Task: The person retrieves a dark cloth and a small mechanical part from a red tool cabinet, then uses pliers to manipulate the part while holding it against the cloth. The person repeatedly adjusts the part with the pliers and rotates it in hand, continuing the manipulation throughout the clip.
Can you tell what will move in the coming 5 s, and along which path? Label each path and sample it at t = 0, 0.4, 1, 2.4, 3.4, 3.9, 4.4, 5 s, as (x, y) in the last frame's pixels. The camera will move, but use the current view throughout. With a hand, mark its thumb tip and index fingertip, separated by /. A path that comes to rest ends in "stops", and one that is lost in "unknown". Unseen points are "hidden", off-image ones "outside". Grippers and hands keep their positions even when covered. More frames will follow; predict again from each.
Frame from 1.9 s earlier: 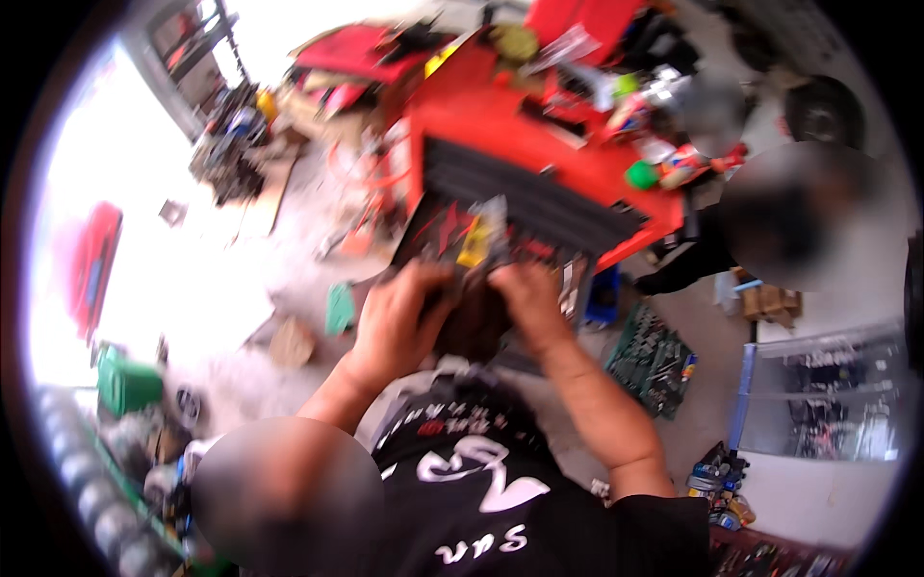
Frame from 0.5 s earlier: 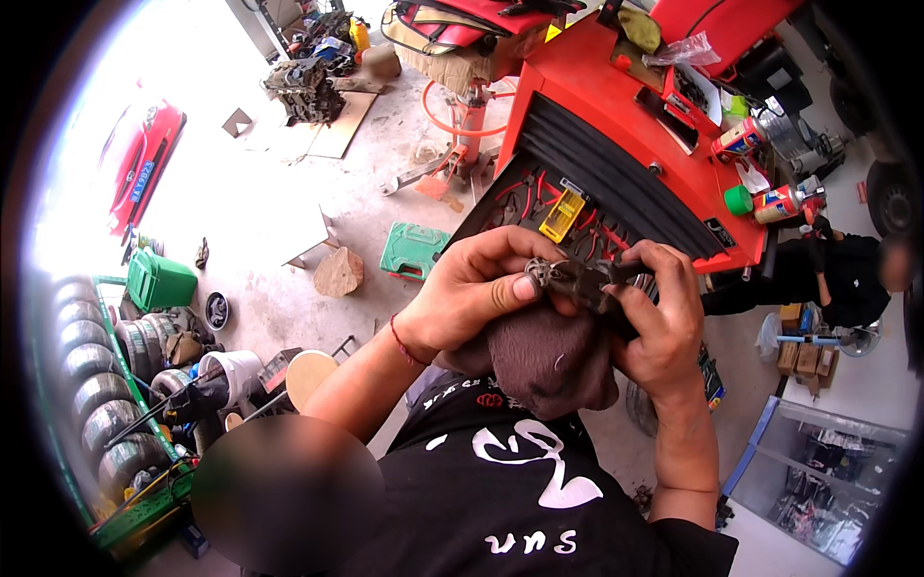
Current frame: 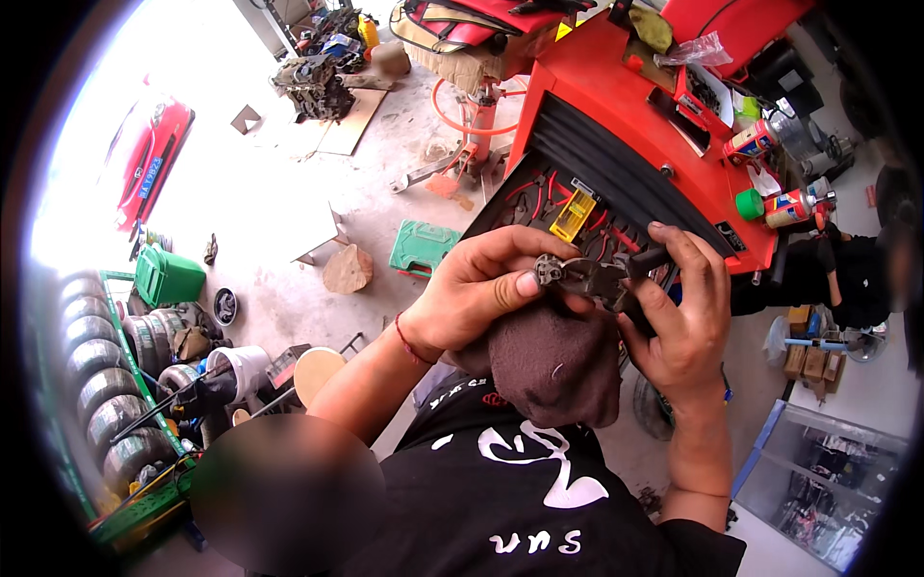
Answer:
dark brown cloth: (553, 361) (549, 363) (564, 341) (547, 376) (566, 375) (559, 369) stops
black-handled pliers: (606, 280) (612, 286) (636, 280) (622, 278) (621, 297) (616, 291) (607, 287) (600, 292)
small metal mechanical part: (547, 270) (541, 271) (547, 278) (539, 269) (550, 292) (550, 279) (543, 273) (540, 279)
left hand: (540, 284)/(569, 254) (535, 289)/(561, 255) (545, 302)/(547, 251) (536, 279)/(552, 256) (554, 306)/(553, 276) (551, 290)/(553, 268) (545, 281)/(549, 264) (545, 288)/(541, 273)
right hand: (630, 305)/(641, 270) (638, 318)/(643, 282) (681, 312)/(688, 280) (676, 306)/(688, 267) (673, 328)/(649, 250) (673, 317)/(641, 235) (657, 319)/(631, 243) (640, 327)/(622, 253)

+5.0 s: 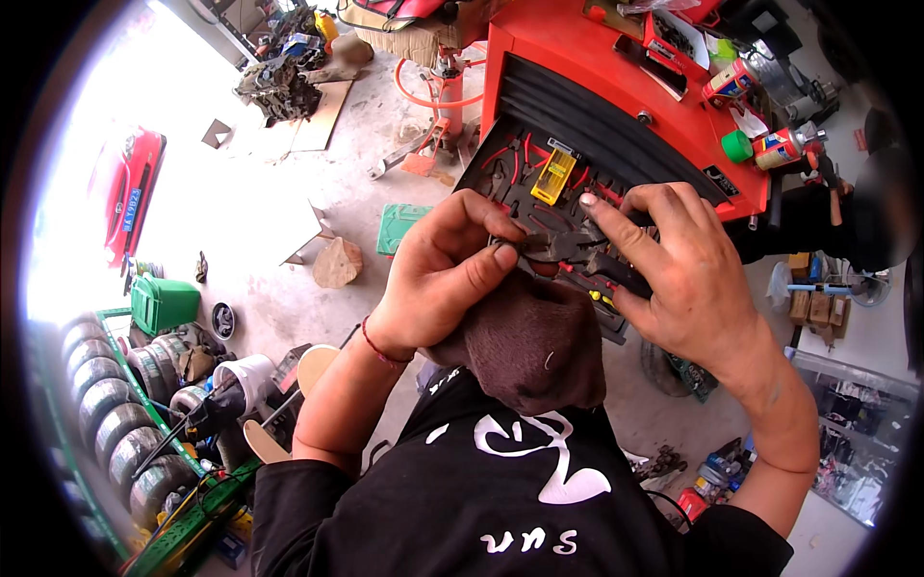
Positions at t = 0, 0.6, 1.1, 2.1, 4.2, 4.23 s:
dark brown cloth: (531, 343) (534, 332) (518, 324) (516, 304) (488, 385) (482, 395)
black-handled pliers: (577, 250) (569, 228) (573, 233) (566, 215) (558, 258) (567, 256)
small metal mechanical part: (504, 242) (495, 230) (466, 219) (468, 205) (468, 247) (469, 251)
left hand: (509, 252)/(505, 235) (498, 230)/(503, 217) (470, 227)/(476, 201) (473, 221)/(480, 190) (440, 206)/(501, 247) (437, 206)/(499, 249)
right hand: (628, 283)/(595, 203) (626, 230)/(602, 183) (638, 259)/(601, 170) (629, 251)/(589, 150) (566, 289)/(582, 215) (573, 289)/(589, 215)

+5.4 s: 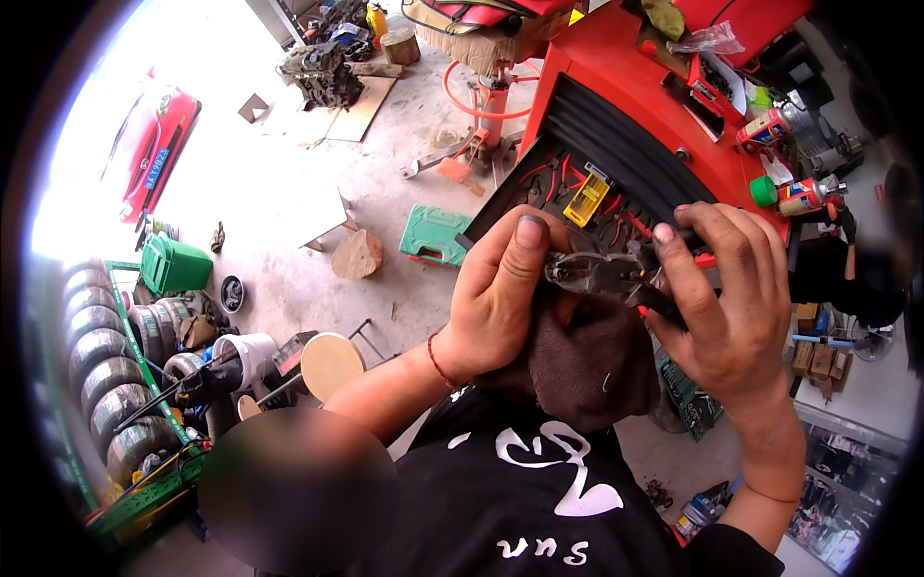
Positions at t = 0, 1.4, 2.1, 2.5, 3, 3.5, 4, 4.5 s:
dark brown cloth: (585, 361) (586, 321) (536, 339) (533, 366) (515, 375) (507, 384) (537, 346) (486, 290)
black-handled pliers: (614, 276) (603, 246) (632, 253) (607, 259) (591, 270) (591, 273) (597, 269) (549, 275)
small metal mechanical part: (554, 268) (555, 235) (527, 221) (540, 249) (528, 265) (523, 259) (515, 257) (455, 243)
left hand: (528, 218)/(567, 258) (532, 189)/(553, 221) (503, 164)/(543, 213) (522, 177)/(559, 234) (517, 194)/(538, 251) (518, 180)/(543, 250) (480, 178)/(539, 250) (386, 191)/(460, 220)
right hand: (670, 282)/(667, 231) (639, 275)/(626, 210) (608, 300)/(591, 262) (635, 289)/(640, 213) (638, 299)/(623, 219) (615, 306)/(605, 248) (583, 304)/(594, 251) (541, 320)/(569, 301)

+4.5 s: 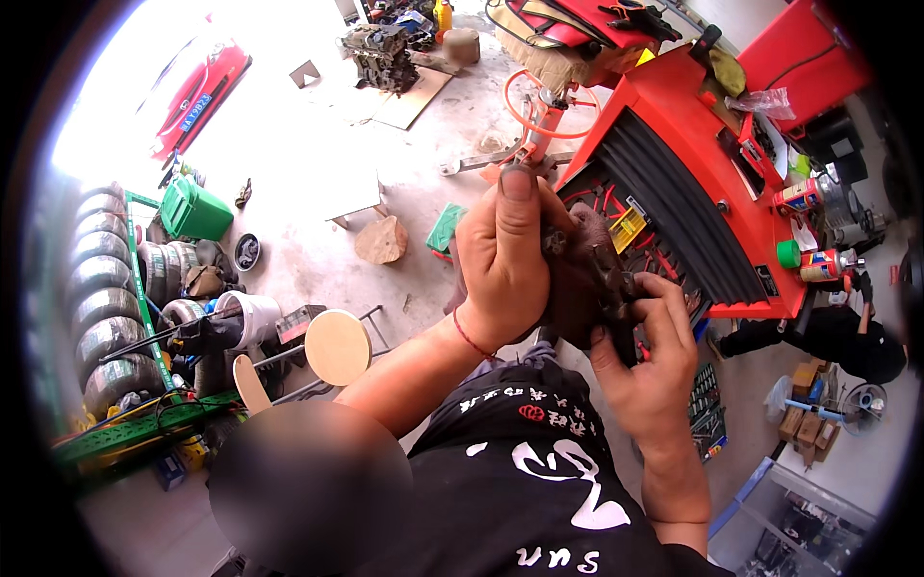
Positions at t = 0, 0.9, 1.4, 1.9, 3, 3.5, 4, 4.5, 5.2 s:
dark brown cloth: (575, 291) (575, 237) (557, 302) (549, 315) (552, 351) (545, 334) (558, 327) (557, 343) (566, 336)
black-handled pliers: (614, 291) (595, 282) (588, 283) (594, 270) (616, 286) (606, 253) (600, 258) (605, 258) (594, 261)
small metal mechanical part: (554, 242) (549, 257) (547, 265) (543, 251) (574, 256) (563, 231) (562, 233) (558, 235) (543, 235)
left hand: (510, 176)/(555, 222) (543, 208)/(533, 238) (542, 185)/(556, 235) (543, 172)/(558, 225) (582, 209)/(587, 270) (544, 182)/(571, 258) (531, 182)/(564, 261) (543, 178)/(549, 267) (504, 193)/(564, 254)
right hand: (598, 332)/(628, 319) (604, 308)/(617, 238) (595, 314)/(603, 245) (610, 298)/(612, 229) (619, 297)/(612, 252) (616, 284)/(623, 214) (609, 291)/(621, 219) (619, 287)/(622, 212) (608, 287)/(615, 210)

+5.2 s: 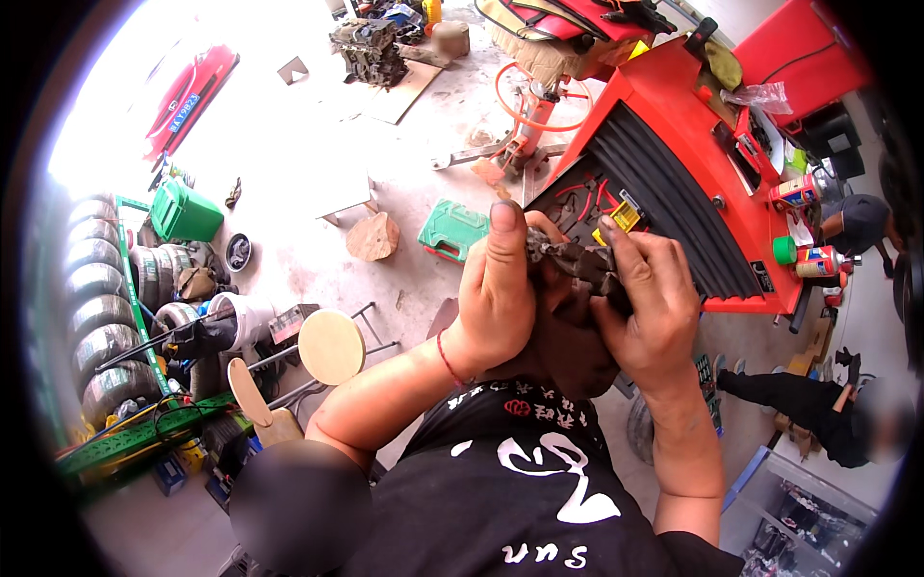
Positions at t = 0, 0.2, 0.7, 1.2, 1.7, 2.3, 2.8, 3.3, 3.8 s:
dark brown cloth: (560, 349) (561, 353) (564, 358) (551, 354) (550, 355) (541, 331) (544, 320) (548, 329) (555, 349)
black-handled pliers: (589, 268) (593, 268) (592, 273) (609, 267) (606, 275) (605, 257) (598, 255) (590, 258) (592, 269)
small metal mechanical part: (536, 245) (541, 248) (544, 252) (569, 238) (568, 235) (558, 223) (546, 229) (538, 233) (536, 249)
left hand: (495, 203)/(558, 263) (500, 205)/(566, 265) (516, 202)/(546, 286) (540, 189)/(575, 251) (558, 178)/(579, 249) (532, 180)/(565, 220) (513, 178)/(566, 231) (501, 184)/(557, 243) (499, 188)/(552, 259)
right hand: (603, 294)/(610, 217) (603, 294)/(617, 214) (603, 294)/(608, 228) (607, 297)/(611, 246) (600, 299)/(601, 250) (605, 284)/(615, 213) (605, 276)/(615, 203) (602, 283)/(604, 211) (605, 279)/(600, 220)

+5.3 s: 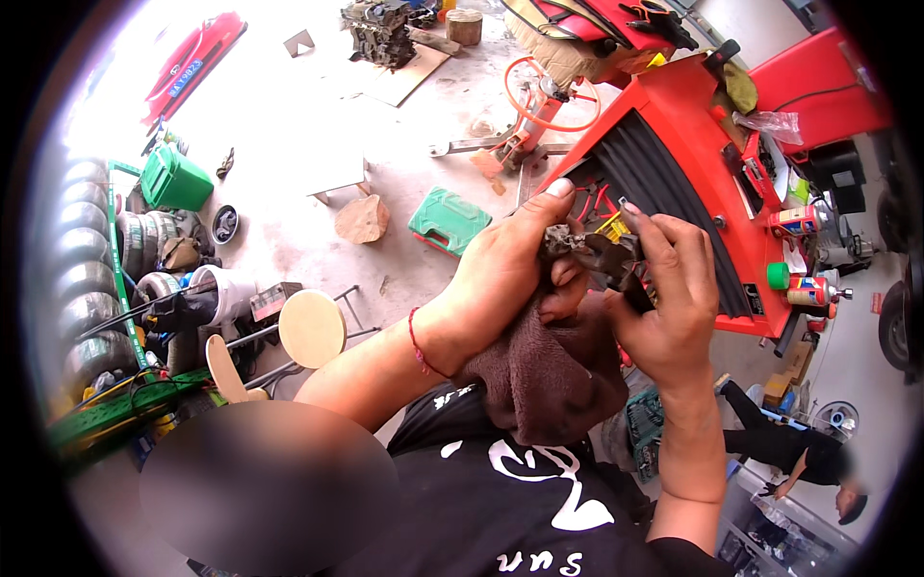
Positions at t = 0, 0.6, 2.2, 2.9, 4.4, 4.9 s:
dark brown cloth: (549, 375) (547, 381) (525, 355) (512, 342) (524, 329) (543, 327)
black-handled pliers: (612, 264) (615, 272) (584, 319) (585, 307) (599, 285) (592, 287)
small metal mechanical part: (559, 239) (565, 256) (557, 287) (547, 259) (542, 256) (540, 256)
left hand: (557, 185)/(556, 272) (574, 190)/(561, 283) (556, 248)/(531, 274) (537, 192)/(546, 266) (533, 284)/(544, 226) (537, 288)/(543, 225)
right hand: (622, 285)/(635, 215) (634, 276)/(639, 211) (578, 354)/(551, 325) (582, 334)/(585, 277) (586, 303)/(626, 223) (593, 306)/(619, 239)

